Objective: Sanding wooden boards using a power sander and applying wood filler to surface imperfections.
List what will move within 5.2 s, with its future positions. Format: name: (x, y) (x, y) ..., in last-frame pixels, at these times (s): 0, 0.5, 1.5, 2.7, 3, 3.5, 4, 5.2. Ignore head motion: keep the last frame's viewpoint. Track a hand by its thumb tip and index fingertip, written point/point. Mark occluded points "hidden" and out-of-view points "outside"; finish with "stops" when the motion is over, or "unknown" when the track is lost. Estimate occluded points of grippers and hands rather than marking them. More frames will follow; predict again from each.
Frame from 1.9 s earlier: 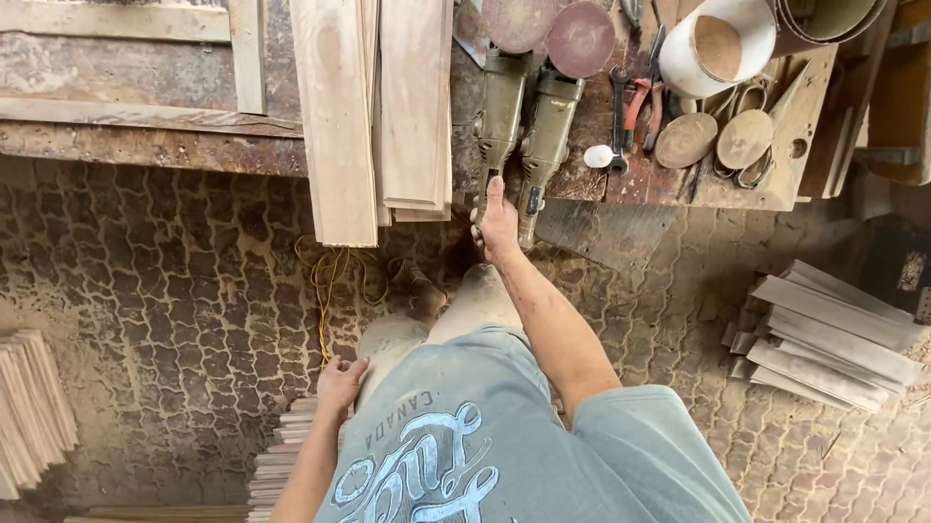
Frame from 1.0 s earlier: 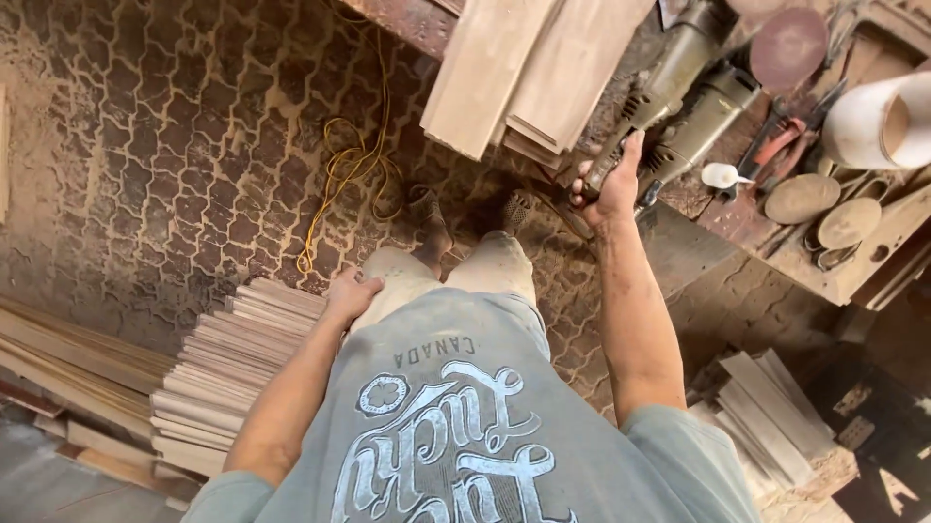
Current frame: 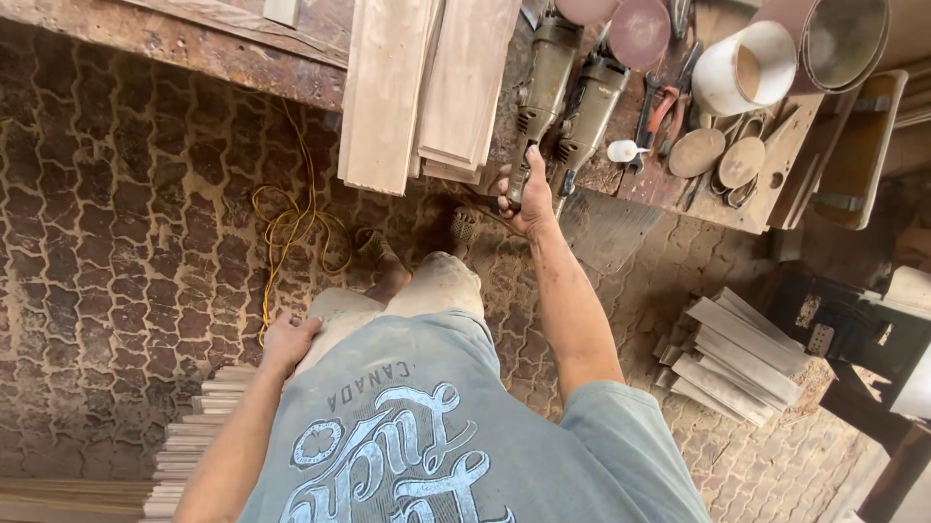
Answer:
light wooden board: (387, 84) (387, 84) (387, 84) (387, 84) (387, 84) outside (126, 50) outside
left hand: (321, 322)/(304, 326) (339, 313)/(321, 318) (359, 306)/(341, 313) (317, 311)/(304, 315) (287, 335)/(274, 331) (262, 259)/(253, 261) (96, 64)/(109, 64) outside
right hand: (540, 145)/(506, 170) (555, 134)/(510, 156) (540, 136)/(510, 159) (493, 194)/(528, 174) (366, 153)/(402, 112) (352, 70)/(419, 17) (225, 130)/(185, 63) (167, 69)/(180, 40)

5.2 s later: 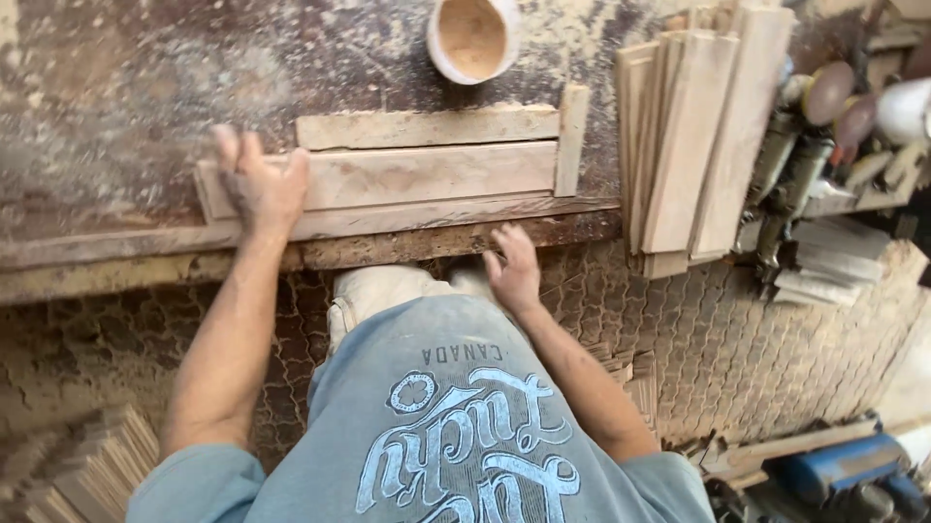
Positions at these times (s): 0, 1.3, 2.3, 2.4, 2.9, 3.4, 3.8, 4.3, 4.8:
olive power sander with yellow-rimmed disc: (772, 157) (775, 142) (501, 385) (488, 394) (419, 357) (362, 218) (286, 233) (366, 222) (494, 213)
light wooden board: (381, 177) (381, 157) stops
left hand: (303, 154)/(267, 144) (573, 160)/(537, 148) (523, 394)/(521, 358) (516, 399)/(499, 362) (426, 344)/(388, 333) (384, 242)/(337, 220) (325, 246)/(263, 231) (388, 245)/(334, 221) (502, 221)/(478, 222)
right hand: (483, 253)/(491, 230) (719, 226)/(729, 227) (556, 410)/(552, 381) (550, 411)/(547, 380) (507, 368)/(467, 312) (536, 196)/(549, 154) (524, 193)/(540, 155) (471, 245)/(466, 225) (485, 212)/(477, 206)

